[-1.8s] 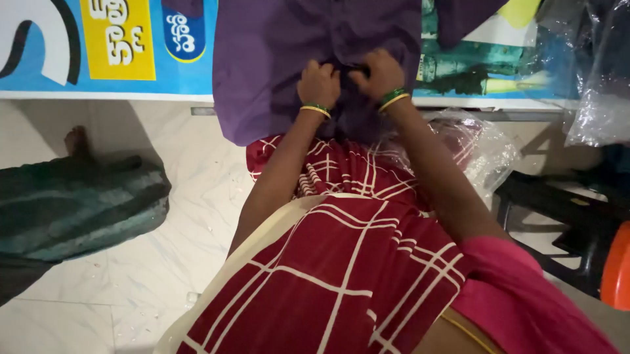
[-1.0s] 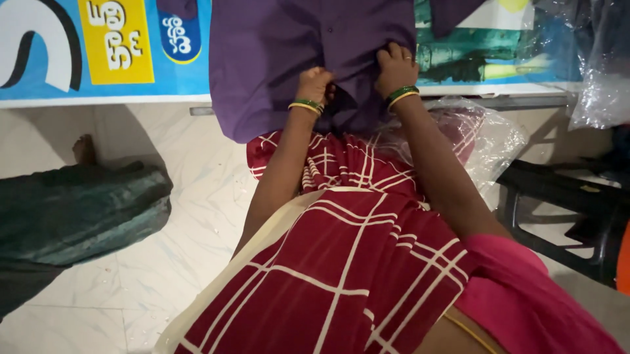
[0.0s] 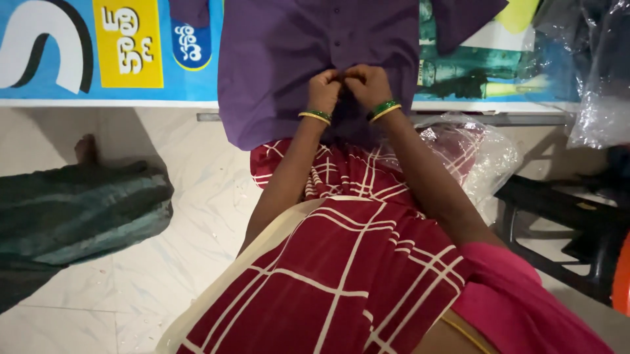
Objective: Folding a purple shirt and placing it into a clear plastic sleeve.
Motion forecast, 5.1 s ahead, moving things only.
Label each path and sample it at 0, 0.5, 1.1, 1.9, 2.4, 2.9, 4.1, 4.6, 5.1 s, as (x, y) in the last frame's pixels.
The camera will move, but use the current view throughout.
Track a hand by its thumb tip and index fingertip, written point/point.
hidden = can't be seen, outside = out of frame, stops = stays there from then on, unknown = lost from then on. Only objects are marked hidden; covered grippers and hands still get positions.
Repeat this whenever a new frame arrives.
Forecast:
left hand: (340, 80)/(346, 75) (339, 86)/(348, 76) (338, 80)/(332, 76) (339, 72)/(340, 67) (336, 74)/(339, 70) (335, 72)/(332, 58) (320, 83)/(317, 73) (327, 90)/(324, 87) (356, 89)/(354, 90)
right hand: (348, 78)/(347, 72) (348, 79)/(352, 75) (358, 67)/(362, 74) (350, 75)/(348, 67) (343, 75)/(345, 75) (344, 75)/(348, 71) (401, 45)/(395, 34) (350, 88)/(355, 86) (362, 88)/(361, 81)

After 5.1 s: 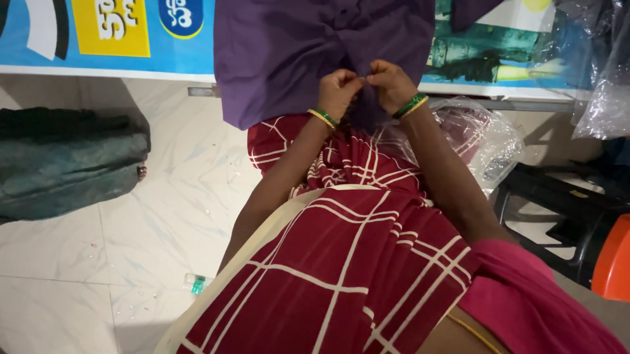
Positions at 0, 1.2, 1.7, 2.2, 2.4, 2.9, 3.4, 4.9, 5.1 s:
left hand: (363, 79)/(361, 79) (349, 79)/(344, 76) (333, 77)/(331, 75) (338, 76)/(335, 75) (338, 77)/(335, 75) (337, 73)/(335, 72) (333, 71)/(336, 73) (310, 35)/(301, 12) (298, 23)/outside
right hand: (369, 78)/(369, 70) (372, 70)/(372, 62) (362, 71)/(363, 64) (348, 74)/(353, 61) (350, 74)/(352, 60) (347, 73)/(355, 52) (343, 73)/(353, 41) (387, 22)/(389, 4) (394, 11)/outside

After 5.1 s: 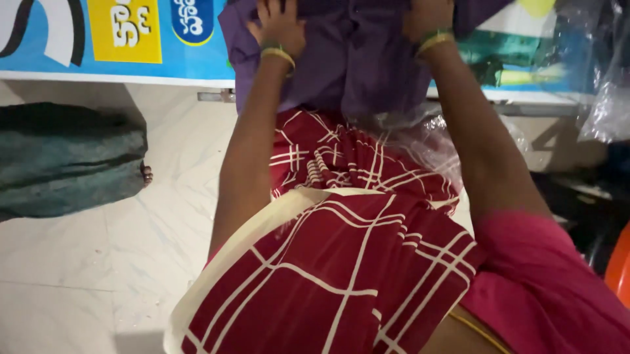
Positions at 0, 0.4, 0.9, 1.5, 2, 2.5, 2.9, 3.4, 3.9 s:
purple button-up shirt: (349, 28) (349, 27) (349, 28) (344, 26) (349, 35) (347, 61) stops
left hand: (303, 22)/outside (291, 50)/(283, 34) (309, 93)/(314, 84) (309, 96)/(307, 79) (300, 107)/(291, 79) outside outside outside outside
right hand: (405, 11)/outside (411, 60)/(405, 45) (409, 69)/(407, 63) (394, 106)/(389, 93) (413, 108)/(409, 88) outside outside outside (360, 28)/(372, 21)

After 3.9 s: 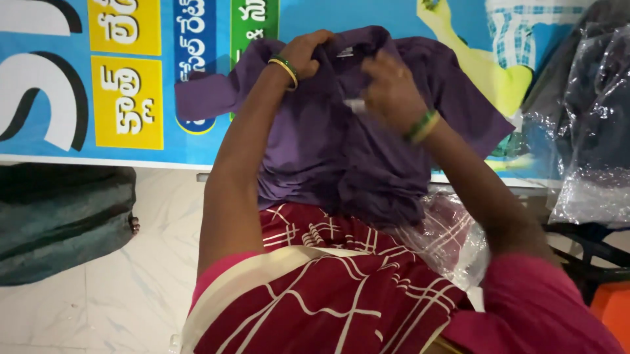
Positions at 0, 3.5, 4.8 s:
purple button-up shirt: (345, 128) (353, 63) (407, 47)
left hand: (314, 60)/(332, 35) (415, 128)/(409, 110) (252, 47)/(244, 36)

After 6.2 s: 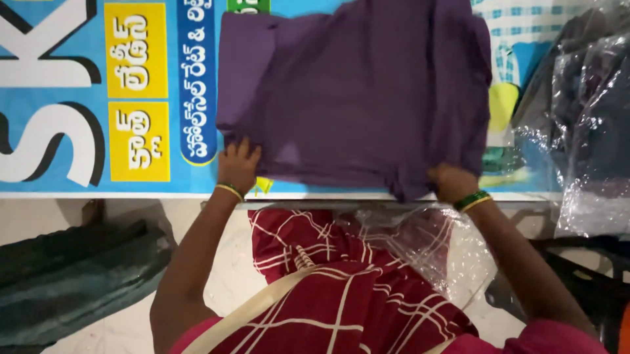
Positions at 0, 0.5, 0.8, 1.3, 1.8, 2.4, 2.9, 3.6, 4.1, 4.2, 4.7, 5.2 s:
purple button-up shirt: (359, 98) (359, 117) (356, 123) (380, 48) (383, 32) (375, 82) (360, 115) (348, 118) (347, 133) (350, 132) (354, 117) (341, 109)
left hand: (251, 163)/(257, 144) (248, 48)/(249, 32) (253, 53)/(251, 35) outside outside (287, 131)/(278, 107) (296, 159)/(292, 151) (404, 212)/(404, 209) (443, 241)/(451, 217) (410, 210)/(414, 188) (293, 164)/(290, 157) (241, 143)/(223, 120)
right hand: (437, 185)/(430, 176) (463, 38)/(461, 35) outside unknown

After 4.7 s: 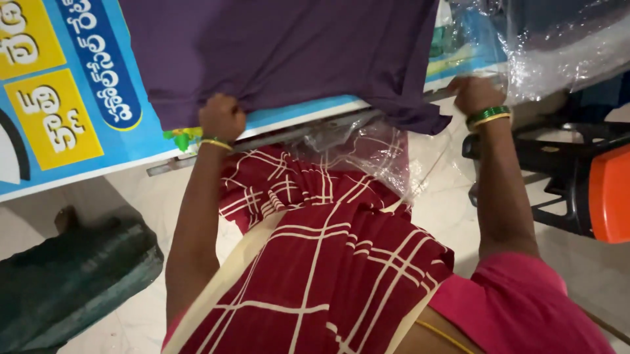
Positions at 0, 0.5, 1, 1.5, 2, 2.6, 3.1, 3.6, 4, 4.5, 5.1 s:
purple button-up shirt: (285, 41) (268, 35) (274, 54) (276, 61) (273, 63) (274, 39) (269, 34) (260, 30) (250, 33) (251, 30) (234, 13)
left hand: (238, 110)/(233, 104) (175, 100)/(148, 81) (197, 134)/(179, 118) (179, 134)/(177, 132) (164, 160)/(164, 151) (132, 134)/(135, 122) (118, 77)/(114, 74) (170, 120)/(151, 100) (197, 99)/(183, 88) outside outside
right hand: (455, 92)/(445, 88) (433, 53)/(432, 49) (405, 111)/(415, 97) (447, 94)/(447, 91) (430, 107)/(414, 93) outside outside (398, 52)/(393, 48) (396, 19)/(406, 5) outside outside

